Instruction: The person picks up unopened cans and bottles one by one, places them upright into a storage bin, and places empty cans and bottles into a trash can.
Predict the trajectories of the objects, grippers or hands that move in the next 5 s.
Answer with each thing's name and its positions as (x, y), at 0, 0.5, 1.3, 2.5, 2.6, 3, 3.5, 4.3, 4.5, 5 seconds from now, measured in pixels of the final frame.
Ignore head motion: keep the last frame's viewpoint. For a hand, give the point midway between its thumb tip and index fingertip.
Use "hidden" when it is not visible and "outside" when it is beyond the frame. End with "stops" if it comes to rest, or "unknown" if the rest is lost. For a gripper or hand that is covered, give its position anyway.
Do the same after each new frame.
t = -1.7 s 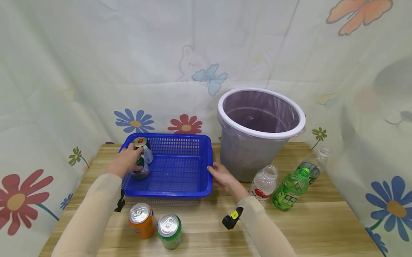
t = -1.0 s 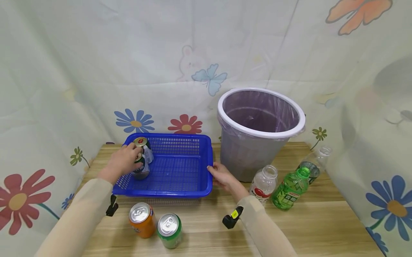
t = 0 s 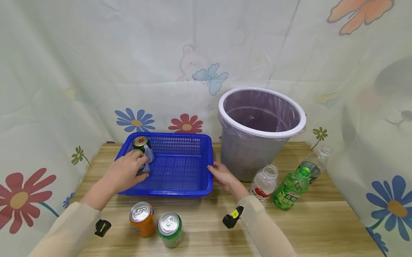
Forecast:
left hand: (153, 168) (155, 179) (158, 196) (158, 216) (158, 216) (158, 217) (156, 217) stops

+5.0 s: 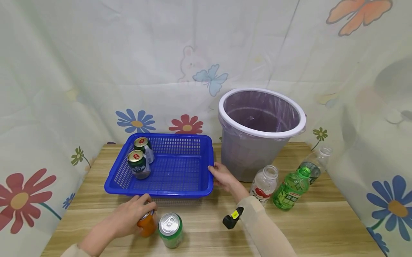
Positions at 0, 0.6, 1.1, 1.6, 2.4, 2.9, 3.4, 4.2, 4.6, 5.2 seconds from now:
orange soda can: (145, 221) (144, 218) (141, 214) (136, 205) (131, 192) (130, 183) (128, 176) (126, 172) (126, 171) (131, 175)
left hand: (155, 217) (151, 217) (147, 214) (144, 206) (139, 192) (137, 182) (134, 174) (134, 167) (136, 167) (140, 172)

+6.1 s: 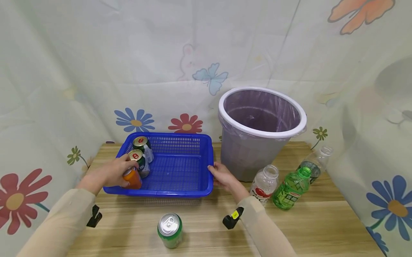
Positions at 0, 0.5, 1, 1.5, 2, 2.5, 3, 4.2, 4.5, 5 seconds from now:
left hand: (140, 175) (141, 176) (144, 176) (145, 175) (142, 173) (142, 172) (140, 172) (156, 191) (161, 198) (172, 215)

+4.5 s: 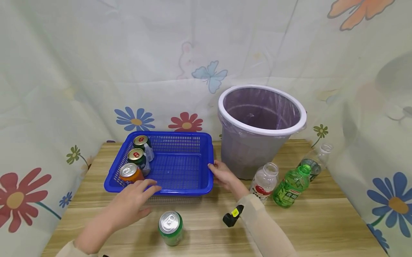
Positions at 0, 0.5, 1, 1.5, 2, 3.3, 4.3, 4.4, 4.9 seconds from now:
bright green soda can: (171, 228) (171, 228) (171, 228) (172, 229) (173, 229) (173, 229) (170, 221) (169, 219) (168, 216)
left hand: (161, 197) (172, 213) (182, 224) (183, 226) (182, 229) (180, 230) (175, 222) (175, 221) (175, 217)

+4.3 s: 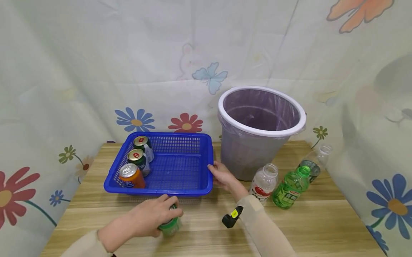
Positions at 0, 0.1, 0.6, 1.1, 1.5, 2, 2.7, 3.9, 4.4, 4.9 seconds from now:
bright green soda can: (169, 221) (169, 220) (167, 216) (166, 206) (163, 200) (156, 192) (151, 182) (154, 166) (155, 164) (156, 161)
left hand: (175, 222) (174, 221) (174, 218) (172, 209) (169, 202) (162, 194) (157, 181) (162, 165) (162, 162) (164, 158)

